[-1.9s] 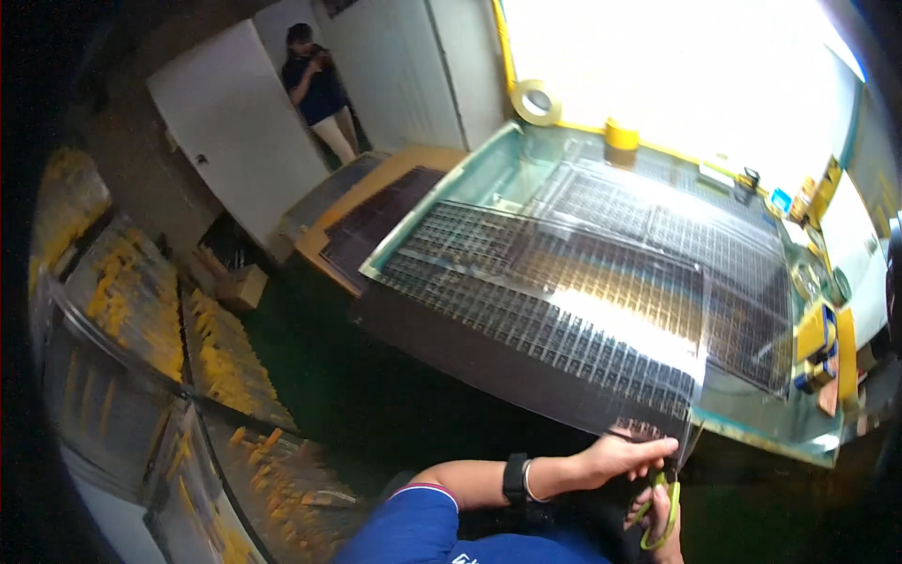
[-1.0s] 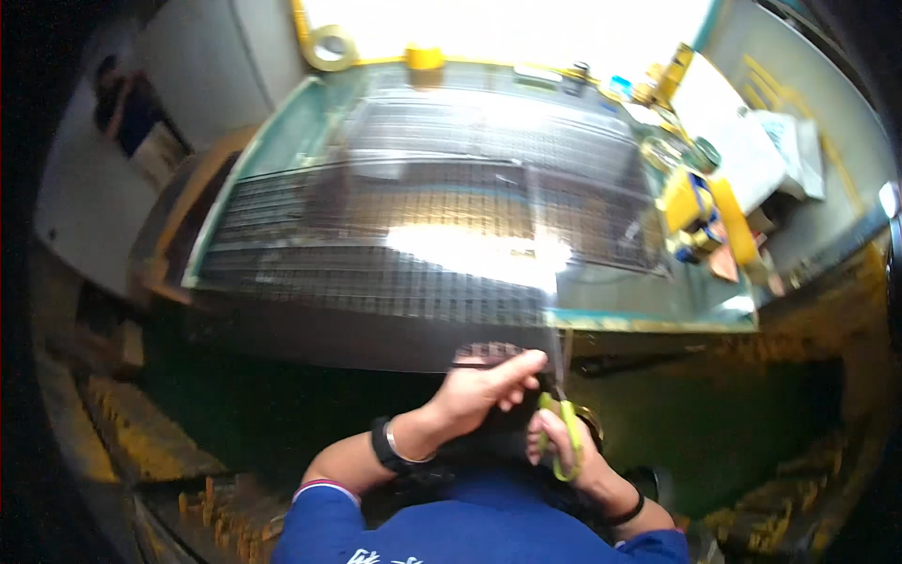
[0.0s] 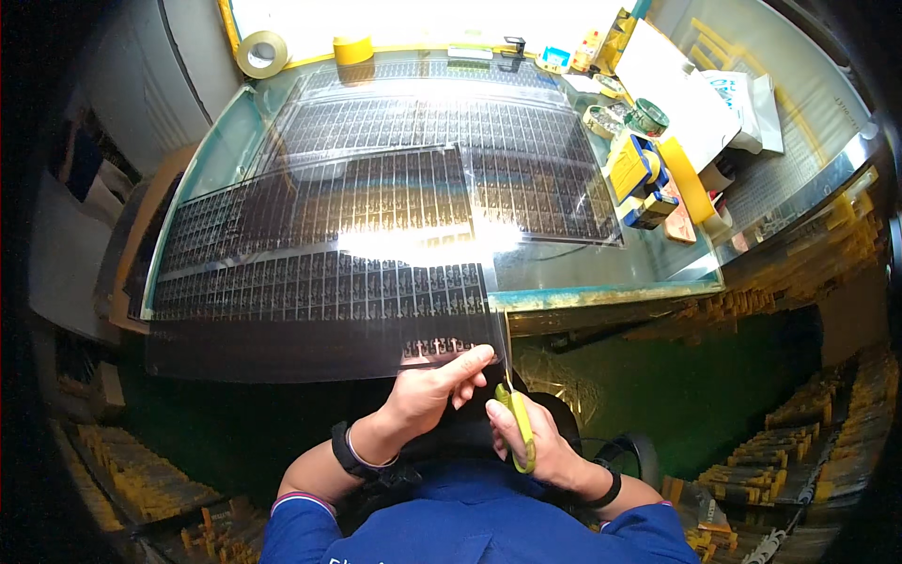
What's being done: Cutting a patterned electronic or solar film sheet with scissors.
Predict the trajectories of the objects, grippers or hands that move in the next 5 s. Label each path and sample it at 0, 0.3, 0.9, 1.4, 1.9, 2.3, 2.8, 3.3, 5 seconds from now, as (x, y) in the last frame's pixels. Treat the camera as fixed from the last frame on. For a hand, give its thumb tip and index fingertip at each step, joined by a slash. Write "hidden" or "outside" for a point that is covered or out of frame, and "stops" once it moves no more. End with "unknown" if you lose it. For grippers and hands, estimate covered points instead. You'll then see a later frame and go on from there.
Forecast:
green-handled scissors: (513, 399) (519, 395) (520, 395) (517, 393) (516, 390) (520, 389) (528, 382) (539, 374) (572, 330)
dark patterned film sheet: (331, 265) (335, 262) (289, 277) (331, 274) (339, 271) (343, 274) (347, 283) (357, 287) (387, 294)
left hand: (485, 352)/(490, 358) (489, 353)/(495, 362) (499, 359)/(499, 393) (494, 369)/(496, 387) (495, 378)/(494, 401) (501, 389)/(499, 411) (510, 405)/(509, 423) (518, 415)/(522, 432) (532, 449)/(522, 468)
right hand: (491, 406)/(497, 424) (498, 403)/(507, 427) (505, 398)/(494, 397) (497, 404)/(504, 421) (499, 398)/(503, 411) (502, 401)/(506, 408) (510, 401)/(512, 403) (516, 391)/(519, 389) (547, 345)/(545, 338)

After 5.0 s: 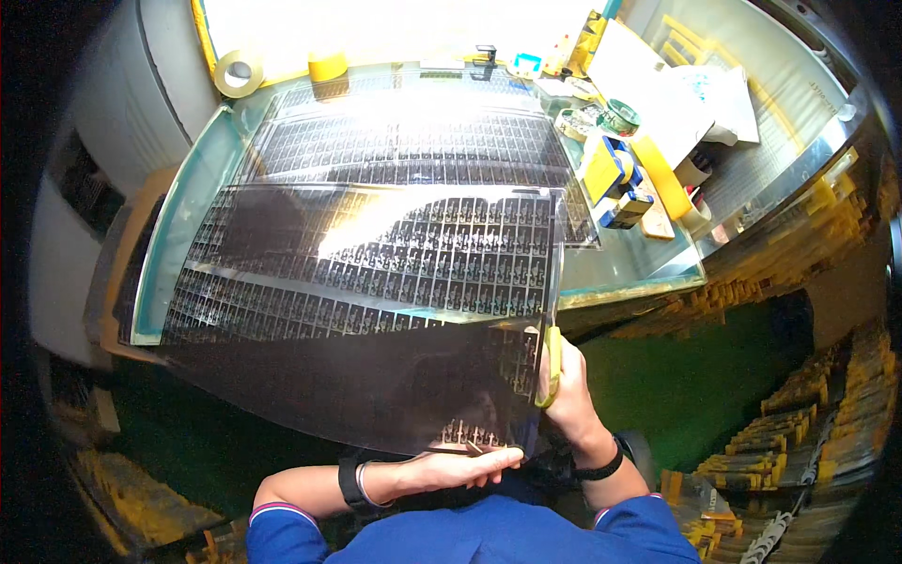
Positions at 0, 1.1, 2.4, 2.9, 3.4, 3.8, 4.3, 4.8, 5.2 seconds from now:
green-handled scissors: (552, 336) (592, 298) (497, 387) (490, 392) (554, 352) (545, 346) (522, 369) (478, 385) (467, 388)
dark patterned film sheet: (366, 310) (398, 300) (336, 260) (333, 259) (321, 234) (230, 189) (281, 236) (294, 250) (302, 260)
left hand: (520, 455)/(512, 474) (521, 467)/(511, 484) (476, 345)/(487, 366) (468, 356)/(477, 370) (389, 428)/(381, 391) (182, 332)/(200, 329) (361, 351)/(380, 350) (410, 342)/(420, 346) (433, 354)/(445, 355)
right hand: (528, 351)/(526, 345) (566, 316)/(561, 315) (481, 388)/(459, 405) (488, 397)/(463, 416) (559, 353)/(525, 366) (540, 350)/(512, 368) (524, 363)/(502, 382) (457, 392)/(455, 395) (447, 392)/(431, 385)

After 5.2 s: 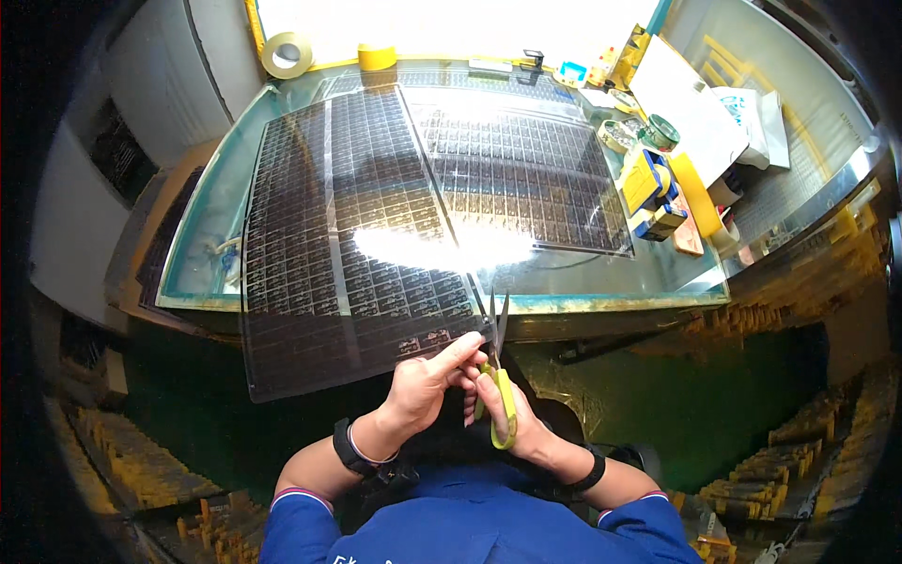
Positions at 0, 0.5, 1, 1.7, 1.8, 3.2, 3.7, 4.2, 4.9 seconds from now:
green-handled scissors: (496, 378) (499, 382) (556, 367) (619, 332) (626, 334) (595, 249) (581, 233) (582, 233) (590, 240)
dark patterned film sheet: (350, 237) (354, 238) (344, 224) (312, 82) (340, 83) (161, 246) stops
left hand: (468, 341)/(478, 344) (468, 346)/(482, 347) (440, 430)/(435, 414) (172, 273)/(178, 263) (182, 266)/(189, 259) (189, 352)/(168, 334) (209, 326)/(209, 331) (207, 327)/(206, 327) (174, 294)/(177, 298)
right hand: (477, 379)/(461, 373) (478, 385)/(463, 382) (528, 374)/(525, 368) (598, 337)/(590, 338) (602, 339)/(594, 338) (587, 235)/(569, 232) (560, 243)/(561, 239) (564, 237)/(555, 242) (563, 240)/(554, 250)

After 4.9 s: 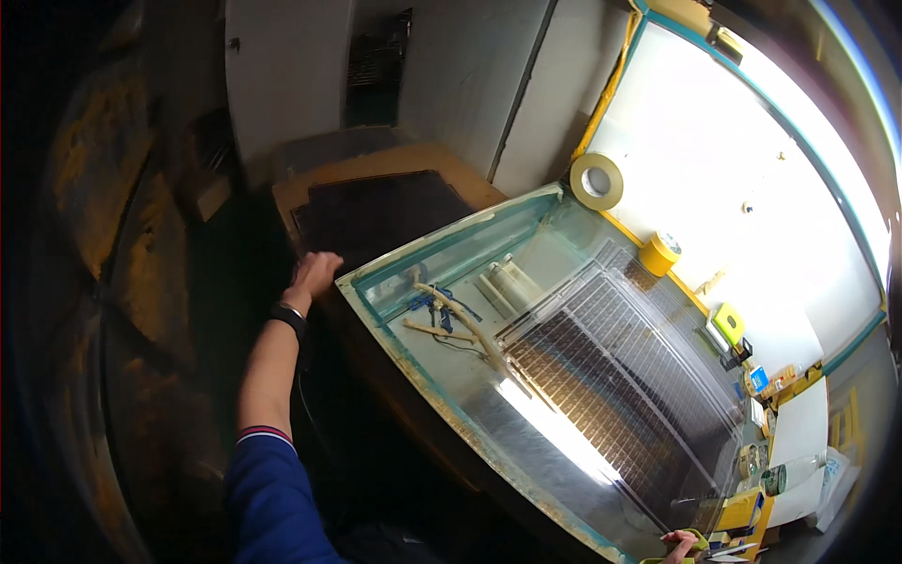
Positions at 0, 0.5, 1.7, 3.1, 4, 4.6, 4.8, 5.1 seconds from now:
green-handled scissors: (698, 548) (688, 552) outside outside outside outside stops
clear film sheet with small printed marks: hidden (447, 261) (566, 480) (571, 468) (581, 489) (585, 480) stops
left hand: (341, 262)/(338, 265) (455, 299)/(474, 285) (449, 456)/(451, 461) outside outside outside outside outside
right hand: (686, 541)/(672, 538) (683, 535)/(674, 536) outside outside outside outside outside outside

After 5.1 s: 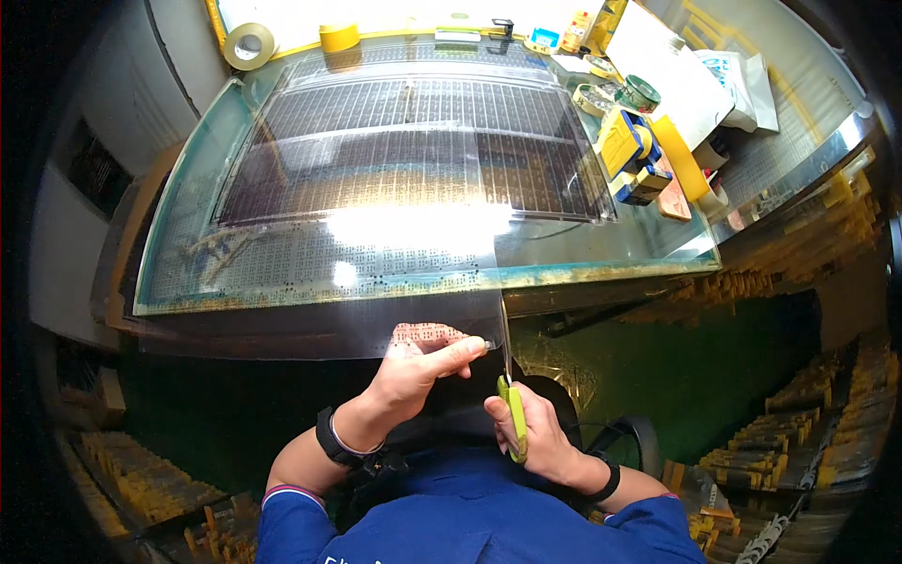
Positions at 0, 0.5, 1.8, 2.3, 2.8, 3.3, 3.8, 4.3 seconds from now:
green-handled scissors: (510, 388) (499, 389) (518, 371) (523, 362) (531, 346) (539, 331) (551, 311) (569, 292)
clear film sheet with small printed marks: (331, 247) (319, 254) (333, 271) (336, 280) (345, 281) (353, 284) (364, 287) (381, 289)
left hand: (478, 345)/(479, 349) (473, 338)/(478, 348) (502, 388)/(504, 408) (511, 407)/(507, 427) (515, 419)/(509, 437) (518, 432)/(510, 450) (522, 444)/(510, 462) (520, 454)/(506, 471)
right hand: (488, 401)/(502, 417) (478, 400)/(492, 420) (498, 381)/(506, 388) (500, 367)/(508, 387) (509, 351)/(516, 372) (516, 334)/(518, 358) (530, 311)/(530, 339) (549, 291)/(545, 318)

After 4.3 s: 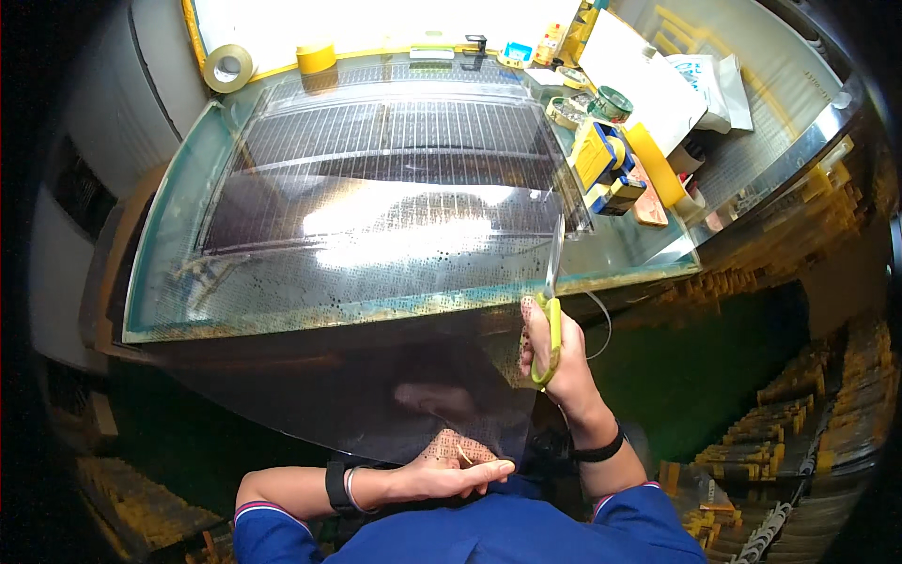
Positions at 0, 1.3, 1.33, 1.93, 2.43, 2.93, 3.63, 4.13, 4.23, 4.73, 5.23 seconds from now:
green-handled scissors: (548, 306) (470, 400) (468, 401) (485, 375) (479, 397) (480, 396) (506, 362) (563, 308) (554, 310) (503, 377) (486, 379)
clear film sheet with small printed marks: (364, 313) (303, 266) (303, 266) (324, 263) (311, 273) (288, 266) (247, 231) (346, 240) (337, 239) (301, 269) (322, 280)
left hand: (510, 466)/(498, 483) (343, 382)/(359, 380) (378, 373)/(392, 369) (465, 336)/(471, 349) (444, 359)/(450, 369) (410, 362)/(419, 374) (156, 379)/(148, 358) (122, 295)/(118, 276) (249, 367)/(256, 374) (449, 333)/(455, 346) (480, 332)/(481, 346)
right hand: (528, 307)/(526, 333) (448, 408)/(455, 430) (446, 411)/(453, 432) (467, 372)/(443, 380) (472, 403)/(464, 426) (464, 406)/(470, 429) (487, 380)/(489, 386) (521, 318)/(525, 323) (513, 319)/(520, 324) (491, 377)/(465, 391) (472, 380)/(444, 393)

